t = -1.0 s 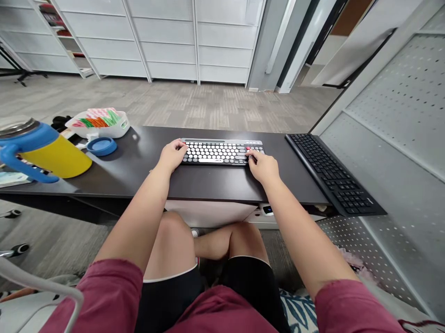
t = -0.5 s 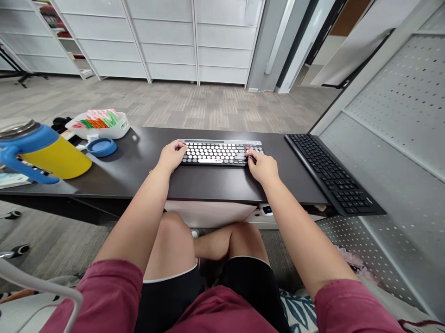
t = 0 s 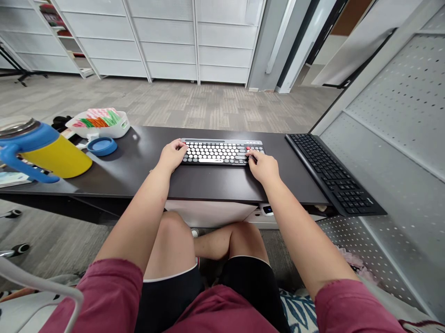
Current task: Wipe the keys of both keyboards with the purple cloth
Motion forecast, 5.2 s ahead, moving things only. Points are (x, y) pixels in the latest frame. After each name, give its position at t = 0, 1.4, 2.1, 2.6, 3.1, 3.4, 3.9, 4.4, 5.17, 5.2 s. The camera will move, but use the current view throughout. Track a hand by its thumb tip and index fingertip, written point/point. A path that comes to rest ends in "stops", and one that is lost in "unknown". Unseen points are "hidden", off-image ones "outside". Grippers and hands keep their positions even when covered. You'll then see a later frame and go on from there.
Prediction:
purple cloth: hidden hidden (269, 149) hidden hidden hidden (271, 152) (267, 152) (261, 152) (260, 152)
right hand: (252, 160)/(247, 156) (250, 159)/(244, 155) (280, 146)/(275, 139) (255, 155)/(250, 153) (251, 157)/(245, 156) (250, 157)/(244, 157) (283, 147)/(283, 142) (251, 155)/(246, 150) (264, 151)/(261, 144) (265, 151)/(261, 144)

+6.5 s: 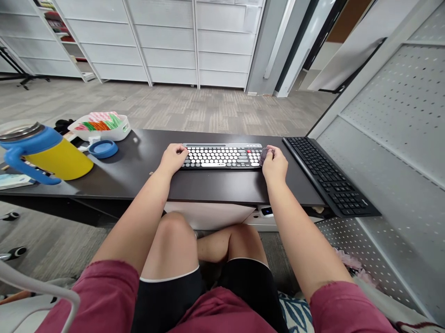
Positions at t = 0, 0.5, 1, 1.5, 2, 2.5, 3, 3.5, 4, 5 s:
purple cloth: (266, 155) (259, 157) (252, 159) (254, 157) (256, 156) (258, 154) hidden hidden hidden hidden
right hand: (273, 151)/(267, 147) (250, 160)/(245, 155) (253, 156)/(249, 153) (257, 155)/(254, 153) (247, 161)/(242, 155) (260, 153)/(257, 148) (249, 160)/(245, 154) (248, 161)/(243, 156) (249, 159)/(244, 156) (255, 155)/(255, 156)

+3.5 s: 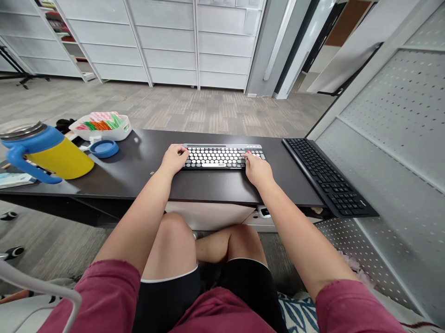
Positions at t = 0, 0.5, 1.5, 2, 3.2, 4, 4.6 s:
purple cloth: hidden hidden hidden hidden (191, 164) (227, 161) (243, 158)
left hand: (188, 152)/(189, 154) (188, 152)/(189, 154) (187, 153)/(188, 155) (187, 154)/(187, 156) (182, 145)/(183, 149) (185, 148)/(185, 149) (186, 148)/(185, 149)
right hand: (248, 161)/(243, 157) (249, 160)/(244, 157) (255, 156)/(255, 156) (231, 160)/(232, 157) (194, 165)/(187, 166) (234, 158)/(227, 158) (245, 156)/(240, 153)

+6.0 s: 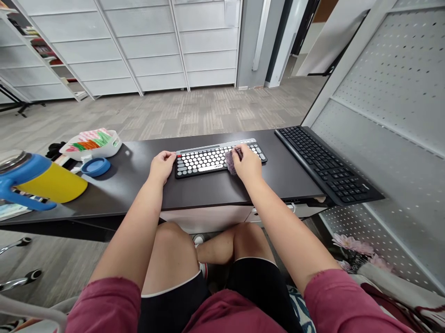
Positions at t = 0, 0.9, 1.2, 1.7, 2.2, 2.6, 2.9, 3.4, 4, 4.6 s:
black keyboard: (324, 162) (324, 162) (324, 162) (324, 162) (324, 162) (324, 162) (324, 162) (324, 162) (316, 158) (308, 162)
purple cloth: (232, 162) (251, 153) (258, 144) (245, 144) (229, 141) (187, 150) (170, 158) (315, 149) (330, 159) (333, 162)
right hand: (235, 151)/(234, 151) (260, 145)/(259, 143) (257, 146)/(256, 141) (248, 142)/(245, 139) (224, 142)/(229, 140) (189, 149)/(188, 151) (175, 155)/(170, 155) (324, 143)/(321, 143) (337, 161)/(341, 160) (341, 164)/(344, 165)

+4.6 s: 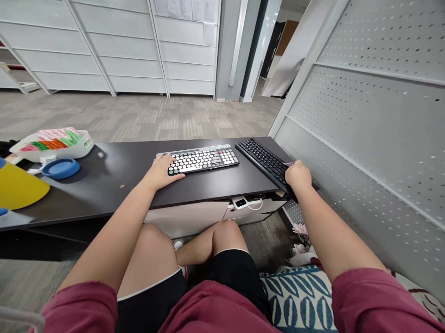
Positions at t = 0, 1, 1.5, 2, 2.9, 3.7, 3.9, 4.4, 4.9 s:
keyboard with round white keys: (198, 160) (198, 160) (211, 155) (229, 148) stops
black keyboard: (271, 166) (279, 178) (301, 221) (258, 280) (214, 298) (186, 232) (176, 204) (177, 183) (176, 181)
purple cloth: (288, 166) (298, 177) (296, 212) (294, 262) hidden (269, 207) (268, 209) (261, 207) (270, 218)
left hand: (184, 176)/(177, 162) (184, 176)/(176, 162) (197, 172)/(193, 158) (223, 160)/(217, 151) (223, 265)/(211, 280) (181, 206)/(177, 219) (170, 183)/(164, 196) (173, 168)/(166, 179) (170, 165)/(161, 170)
right hand: (293, 167)/(295, 167) (293, 178)/(300, 177) (332, 219)/(329, 223) (299, 264)/(297, 267) (256, 195)/(267, 192) (260, 207)/(270, 207) (259, 210)/(271, 206) (256, 209)/(265, 207) (263, 216)/(271, 215)

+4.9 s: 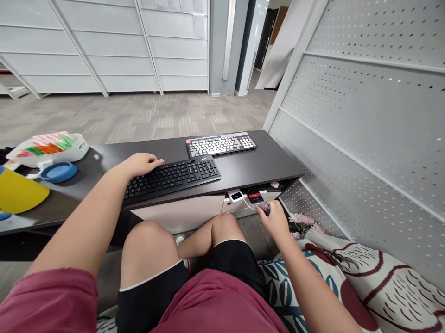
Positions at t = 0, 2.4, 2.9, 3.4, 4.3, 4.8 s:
purple cloth: (264, 208) (185, 237) (170, 233) (167, 231) (187, 237) (238, 166)
left hand: (165, 163)/(156, 169) (186, 235)/(183, 238) (168, 227)/(168, 230) (166, 226)/(168, 228) (186, 231)/(189, 233) (93, 187)/(95, 181)

